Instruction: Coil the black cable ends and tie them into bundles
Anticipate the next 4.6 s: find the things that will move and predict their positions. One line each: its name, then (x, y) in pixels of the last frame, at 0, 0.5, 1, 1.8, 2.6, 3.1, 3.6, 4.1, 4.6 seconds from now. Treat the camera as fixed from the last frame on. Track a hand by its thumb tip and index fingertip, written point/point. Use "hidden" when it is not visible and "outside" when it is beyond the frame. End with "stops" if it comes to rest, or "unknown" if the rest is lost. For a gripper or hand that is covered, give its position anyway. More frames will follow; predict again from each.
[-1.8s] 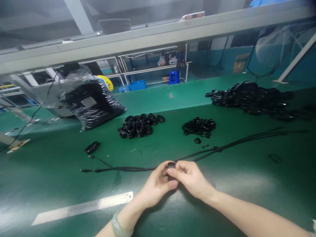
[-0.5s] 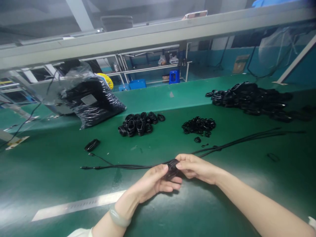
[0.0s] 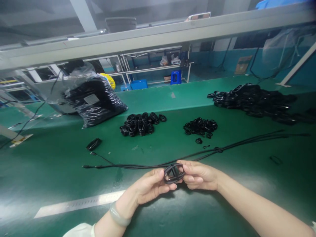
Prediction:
left hand: (164, 170)/(174, 172) (163, 163)/(164, 177) (165, 171)/(172, 179) (161, 170)/(162, 171) (174, 193)/(174, 165) (180, 192)/(175, 165) (177, 189)/(173, 165) (174, 190)/(173, 162) (179, 184)/(173, 156)
right hand: (183, 169)/(182, 171) (182, 166)/(182, 173) (180, 170)/(182, 177) (181, 162)/(182, 172) (171, 178)/(171, 177) (170, 176)/(178, 182) (172, 175)/(175, 179) (174, 169)/(179, 175) (176, 160)/(183, 171)

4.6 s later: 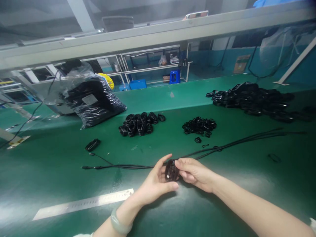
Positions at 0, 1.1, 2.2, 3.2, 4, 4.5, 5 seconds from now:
coiled black cable: (172, 170) (173, 172) (169, 173) (150, 165) (110, 135) (112, 138) (112, 138)
black cable with plugs: (195, 153) (195, 153) (195, 153) (195, 153) (195, 153) (177, 162) (177, 155)
left hand: (178, 183)/(172, 156) (182, 188)/(176, 164) (177, 187)/(174, 166) (157, 155)/(156, 148) (115, 133)/(109, 133) (121, 148)/(118, 145) (126, 174)/(131, 166)
right hand: (175, 160)/(182, 171) (170, 170)/(182, 179) (175, 180)/(177, 181) (173, 160)/(176, 165) (173, 160)/(177, 166) (173, 161)/(175, 166) (177, 158)/(173, 159)

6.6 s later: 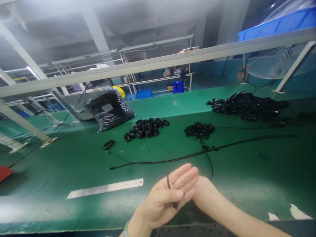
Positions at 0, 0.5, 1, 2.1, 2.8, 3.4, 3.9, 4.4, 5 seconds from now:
black cable with plugs: (210, 161) (218, 165) (213, 161) (219, 177) (222, 212) (173, 217) (169, 206) (171, 220) (163, 191)
left hand: (184, 199)/(188, 166) (177, 192)/(179, 166) (181, 202)/(197, 197) (178, 192)/(193, 190) (180, 209)/(191, 196) (183, 223)/(202, 215) (179, 200)/(185, 180) (180, 198)/(198, 207) (166, 177)/(173, 168)
right hand: (184, 184)/(181, 188) (184, 199)/(190, 205) (174, 178)/(173, 182) (181, 182)/(177, 185) (177, 207)/(170, 207) unknown

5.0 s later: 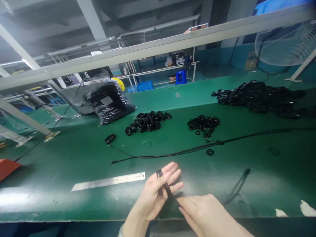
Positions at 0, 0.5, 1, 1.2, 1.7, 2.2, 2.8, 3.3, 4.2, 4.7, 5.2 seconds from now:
black cable with plugs: (165, 186) (177, 211) (161, 187) (163, 182) (179, 199) (173, 191) (174, 198) (178, 198) (172, 205) (182, 195) (182, 195)
left hand: (169, 173)/(175, 164) (184, 190)/(202, 196) (159, 171)/(165, 156) (160, 169)/(164, 156) (188, 200)/(200, 191) (176, 185)/(182, 208) (187, 199)/(194, 193) (193, 203)/(202, 202) (169, 186)/(186, 201) (170, 179)/(175, 181) (180, 188)/(185, 178)
right hand: (185, 206)/(184, 216) (184, 179)/(183, 185) (205, 202)/(192, 193) unknown

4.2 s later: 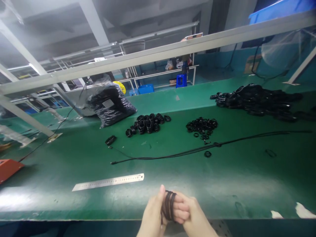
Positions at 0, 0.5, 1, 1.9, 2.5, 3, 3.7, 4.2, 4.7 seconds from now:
black cable with plugs: (169, 205) (178, 195) (178, 195) (174, 193) (173, 190) (172, 187) (179, 203) (173, 178) (173, 174)
left hand: (165, 185)/(183, 201) (167, 179)/(172, 181) (176, 188)/(181, 178) (175, 195)/(175, 182) (170, 181)/(174, 180) (173, 185)/(176, 182) (179, 222)/(183, 181) (180, 187)/(182, 173) (174, 175)/(173, 175)
right hand: (173, 211)/(170, 209) (178, 186)/(171, 193) (177, 188)/(168, 191) (177, 190)/(170, 193) (178, 191)/(180, 211) (178, 189)/(172, 190) (185, 214)/(178, 207) (177, 181)/(180, 184) (173, 172)/(175, 178)

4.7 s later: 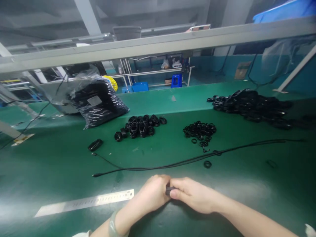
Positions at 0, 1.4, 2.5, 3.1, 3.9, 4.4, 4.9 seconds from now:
black cable with plugs: (170, 192) (172, 186) (171, 180) (167, 189) (171, 192) (166, 179) (161, 174)
black twist tie: (206, 151) (206, 151) (206, 151) (206, 151) (206, 151) (191, 161) (172, 173)
left hand: (171, 191)/(169, 191) (164, 184)/(160, 198) (172, 192)/(166, 181) (174, 201)/(174, 187) (171, 195)/(171, 196) (174, 181)/(167, 186) (174, 174)/(173, 174)
right hand: (171, 190)/(172, 198) (178, 171)/(185, 189) (177, 170)/(186, 183) (170, 186)/(177, 194) (168, 197)/(177, 201) (198, 147)/(197, 149) (173, 177)/(175, 178)

